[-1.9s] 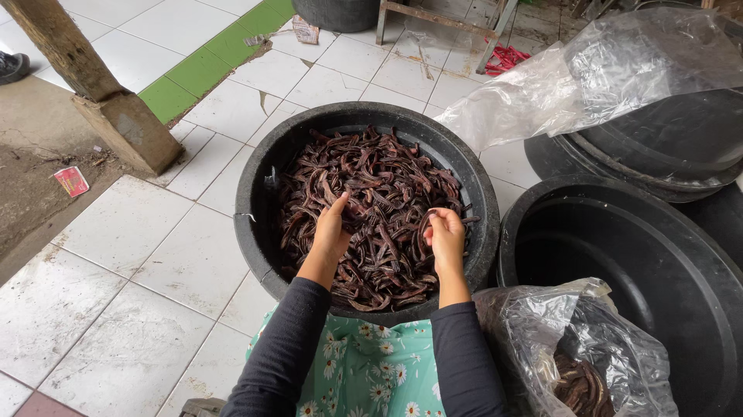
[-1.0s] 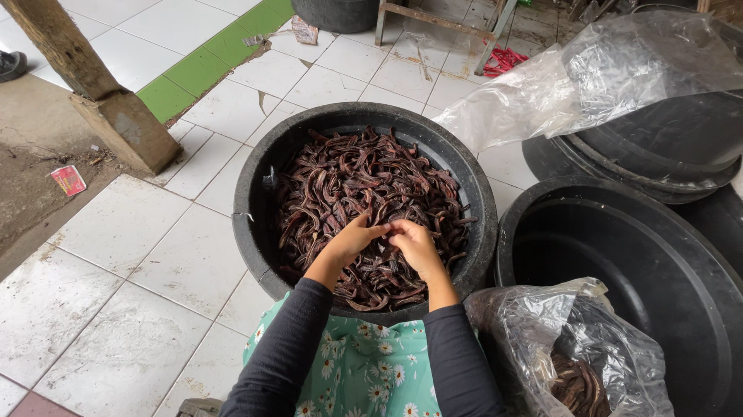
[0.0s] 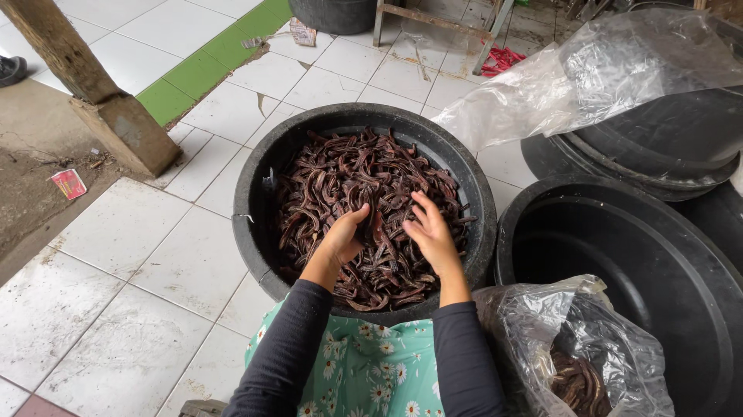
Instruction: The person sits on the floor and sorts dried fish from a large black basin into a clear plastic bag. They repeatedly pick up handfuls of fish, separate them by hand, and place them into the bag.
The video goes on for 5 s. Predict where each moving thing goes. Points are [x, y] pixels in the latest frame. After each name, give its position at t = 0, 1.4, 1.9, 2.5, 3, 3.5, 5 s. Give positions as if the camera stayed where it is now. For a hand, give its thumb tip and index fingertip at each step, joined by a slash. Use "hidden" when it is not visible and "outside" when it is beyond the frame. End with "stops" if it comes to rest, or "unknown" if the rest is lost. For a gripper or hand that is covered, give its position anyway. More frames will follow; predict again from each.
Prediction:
handful of dried fish: [359, 229] [370, 227] [334, 223] [363, 211] [343, 203] [373, 223] [368, 222]
left hand: [365, 205]/[377, 211] [373, 206]/[380, 217] [331, 201]/[331, 208] [375, 219]/[368, 216] [353, 210]/[354, 209] [386, 229]/[385, 226] [374, 216]/[376, 213]
right hand: [404, 221]/[414, 195] [389, 220]/[395, 214] [410, 218]/[413, 216] [390, 231]/[389, 222] [407, 219]/[403, 212] [394, 224]/[395, 215] [396, 221]/[395, 218]

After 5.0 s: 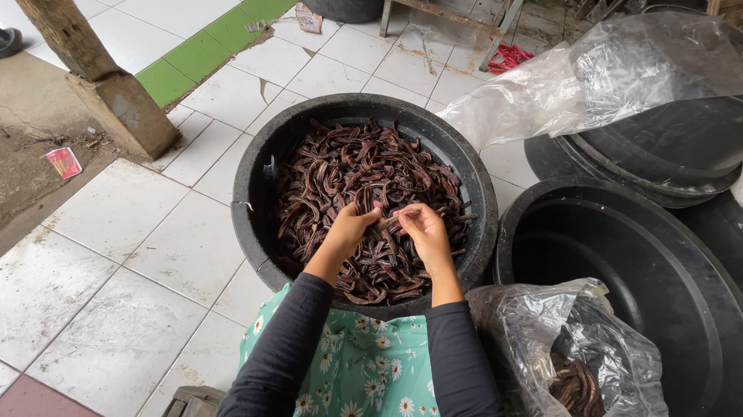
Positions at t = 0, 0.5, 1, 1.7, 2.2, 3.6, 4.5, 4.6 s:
handful of dried fish: [371, 215] [345, 199] [339, 200] [329, 190] hidden hidden hidden hidden
handful of dried fish: hidden hidden hidden hidden hidden [552, 362] [559, 362] [574, 369]
left hand: [378, 209]/[380, 207] [353, 198]/[355, 194] [338, 195]/[341, 191] [341, 195]/[336, 189] [366, 211]/[357, 185] [395, 224]/[390, 207] [392, 233]/[394, 215] [394, 231]/[396, 214]
right hand: [401, 216]/[400, 213] [419, 208]/[416, 213] [417, 208]/[413, 211] [417, 212]/[415, 214] [431, 225]/[435, 208] [541, 354]/[559, 345] [542, 358]/[539, 341] [570, 357]/[570, 341]

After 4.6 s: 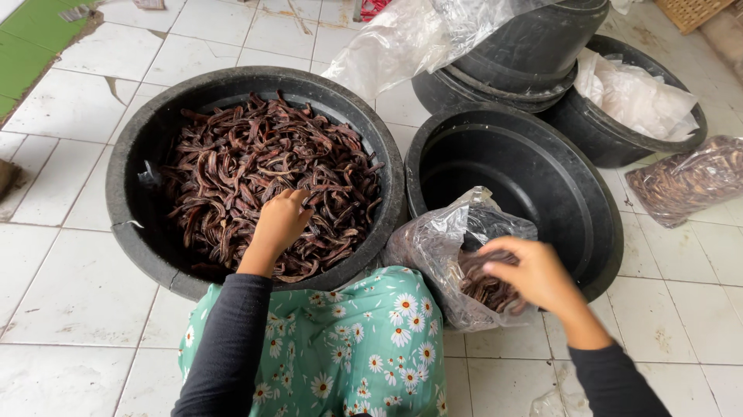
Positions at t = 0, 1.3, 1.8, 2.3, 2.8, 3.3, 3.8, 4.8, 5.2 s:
handful of dried fish: [492, 278] [265, 188] [275, 188] [271, 190] [267, 184] [277, 187] [227, 188] [255, 195] [261, 194]
left hand: [310, 209]/[306, 192] [277, 193]/[272, 186] [289, 198]/[285, 186] [274, 200]/[277, 196] [284, 196]/[281, 188] [291, 196]/[294, 193] [239, 182]/[245, 182] [281, 208]/[269, 187] [281, 202]/[279, 187]
right hand: [487, 269]/[484, 256] [350, 185]/[342, 173] [299, 201]/[296, 186] [342, 167]/[349, 149] [316, 182]/[319, 177] [303, 187]/[302, 173] [326, 178]/[327, 163] [322, 183]/[316, 179] [324, 181]/[333, 157]

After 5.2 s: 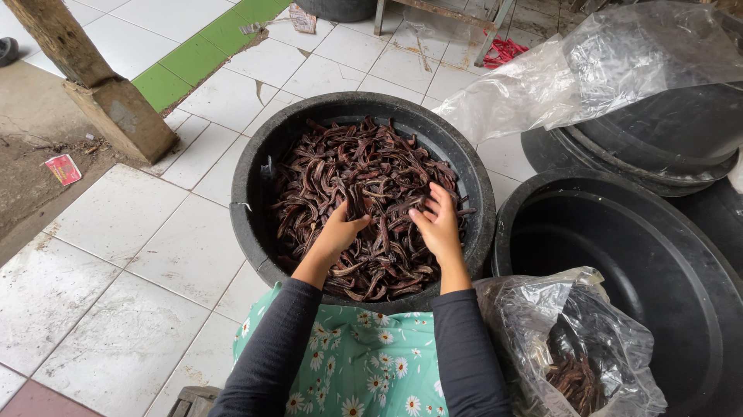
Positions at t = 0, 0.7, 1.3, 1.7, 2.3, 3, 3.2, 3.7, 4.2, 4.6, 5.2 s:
handful of dried fish: [354, 206] [381, 222] [381, 222] [380, 214] [370, 210] [369, 210] [348, 197] [328, 200] [326, 199] [366, 212] [372, 209]
left hand: [369, 218]/[371, 204] [403, 243]/[389, 215] [394, 235]/[382, 220] [388, 225]/[386, 220] [379, 215]/[377, 211] [379, 211]/[381, 212] [360, 196]/[362, 204] [342, 192]/[337, 192] [335, 199]/[339, 196] [376, 216]/[376, 213] [376, 214]/[374, 204]
right hand: [413, 209]/[428, 189] [386, 218]/[385, 211] [395, 212]/[398, 205] [396, 210]/[398, 201] [398, 210]/[398, 203] [389, 215]/[389, 213] [396, 208]/[394, 204] [388, 216]/[394, 197] [395, 221]/[392, 208] [389, 212]/[391, 199] [378, 228]/[380, 211]

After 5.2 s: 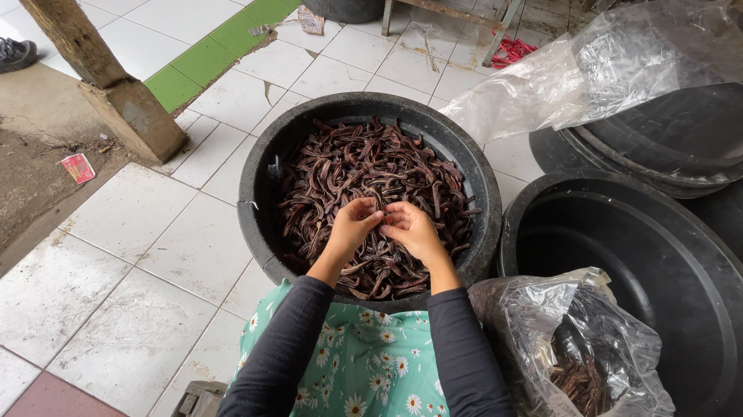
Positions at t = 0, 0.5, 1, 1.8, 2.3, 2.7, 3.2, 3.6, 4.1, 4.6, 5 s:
clear plastic bag of dried fish: [571, 344] [571, 344] [571, 344] [571, 344] [548, 347] [547, 356] [546, 346] [549, 350] [544, 349] [540, 351] [537, 355]
handful of dried fish: [376, 208] [386, 200] [420, 194] hidden hidden hidden hidden hidden hidden hidden hidden
left hand: [380, 213]/[378, 203] [363, 210]/[363, 201] [344, 200]/[333, 172] [377, 207]/[371, 192] [379, 210]/[373, 194] [380, 211]/[374, 195] [381, 212]/[376, 197] [377, 213]/[373, 198] [371, 212]/[368, 196] [377, 215]/[374, 202] [377, 216]/[375, 200]
right hand: [382, 227]/[384, 210] [408, 210]/[407, 202] [424, 201]/[428, 190] [564, 367]/[577, 328] [518, 386]/[503, 321] [517, 353]/[496, 312] [524, 358]/[512, 323] [504, 357]/[497, 322] [536, 355]/[540, 339] [513, 362]/[509, 328] [537, 357]/[539, 337]

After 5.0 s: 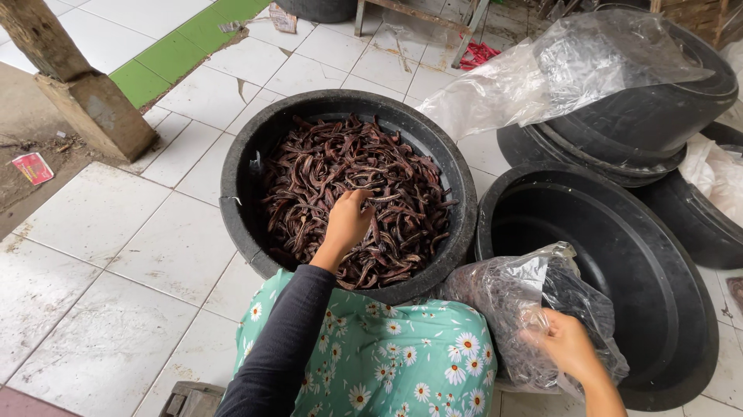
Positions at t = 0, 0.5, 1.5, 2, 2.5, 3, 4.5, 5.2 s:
handful of dried fish: hidden [581, 331] [628, 293] [465, 213] [327, 184] [321, 180] [336, 186] [326, 184]
left hand: [372, 207]/[369, 193] [374, 204]/[371, 189] [607, 320]/[588, 239] [481, 200]/[488, 203] [357, 184]/[349, 178] [337, 180]/[330, 181] [353, 196]/[345, 184] [347, 197]/[339, 185]
right hand: [521, 332]/[521, 314] [619, 320]/[624, 309] [633, 274]/[641, 258] [523, 199]/[520, 171] [369, 209]/[368, 191] [392, 191]/[395, 188] [364, 210]/[365, 197] [404, 192]/[403, 188]

